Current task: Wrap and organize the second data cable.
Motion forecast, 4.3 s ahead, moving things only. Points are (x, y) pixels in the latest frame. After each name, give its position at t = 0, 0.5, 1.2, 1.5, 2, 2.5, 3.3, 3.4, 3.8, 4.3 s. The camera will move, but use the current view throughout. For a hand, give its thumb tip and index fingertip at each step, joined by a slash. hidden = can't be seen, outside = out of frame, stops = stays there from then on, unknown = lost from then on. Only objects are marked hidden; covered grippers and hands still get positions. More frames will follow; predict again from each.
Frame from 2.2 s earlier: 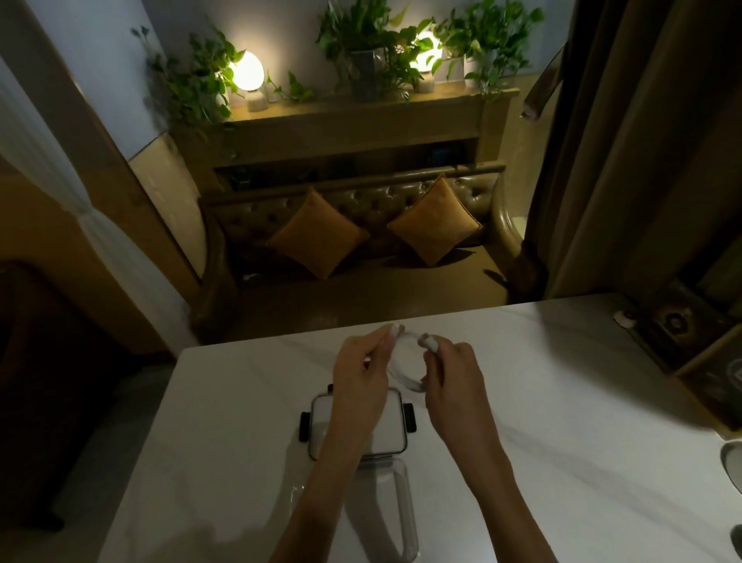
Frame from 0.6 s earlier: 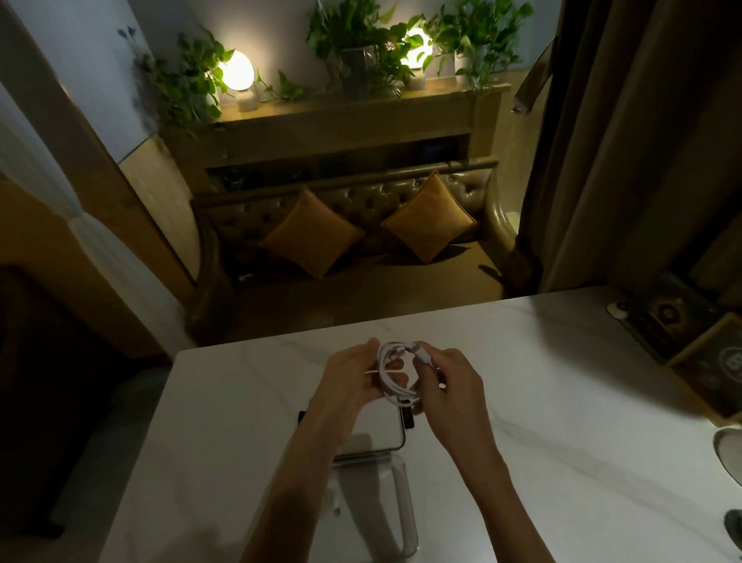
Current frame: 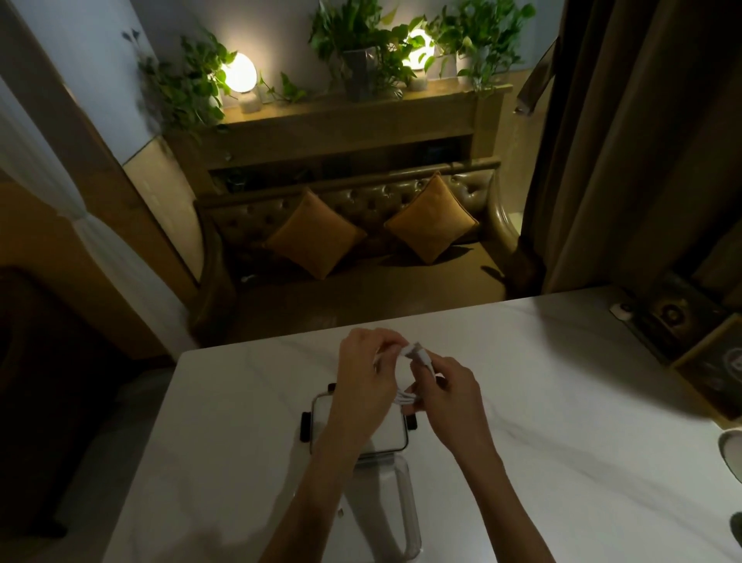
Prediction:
coiled white data cable: (405, 373) (399, 383) (415, 367) (422, 387) (429, 362) (407, 354) (409, 374) (410, 378) (403, 383) (393, 394)
left hand: (394, 344)/(402, 345) (393, 363)/(402, 339) (402, 360)/(401, 341) (410, 383)/(417, 376) (398, 345)/(408, 340) (388, 346)/(401, 343) (382, 355)/(401, 347) (385, 357)/(405, 350) (374, 366)/(388, 358) (371, 382)/(382, 384)
right hand: (418, 360)/(408, 356) (411, 370)/(400, 366) (410, 352)/(418, 344) (414, 371)/(411, 363) (440, 350)/(432, 345) (427, 345)/(429, 332) (422, 388)/(403, 386) (421, 391)/(400, 391) (421, 385)/(408, 368) (415, 388)/(416, 373)

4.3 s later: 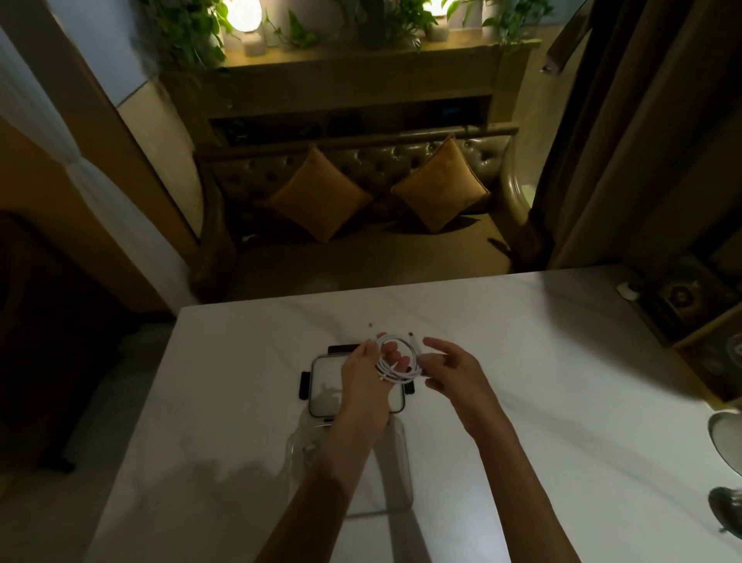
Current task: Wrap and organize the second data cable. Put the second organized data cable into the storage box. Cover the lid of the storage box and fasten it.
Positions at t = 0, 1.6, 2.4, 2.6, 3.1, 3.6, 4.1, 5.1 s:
coiled white data cable: (395, 359) (354, 453) stops
clear lid with black latches: (355, 384) (355, 384) (355, 384) (355, 384) (346, 381) (334, 386) (350, 462) (348, 469)
left hand: (375, 345)/(386, 348) (291, 480)/(291, 468) (295, 437)/(287, 451) (285, 392)/(287, 394) (295, 375)/(295, 375) (270, 388)/(266, 380) (289, 466)/(290, 468) (282, 484)/(290, 482)
right hand: (420, 354)/(422, 339) (335, 459)/(334, 475) (358, 447)/(353, 446) (404, 377)/(403, 378) (397, 377)/(403, 377) (394, 368)/(397, 359) (410, 449)/(414, 440) (401, 474)/(403, 460)

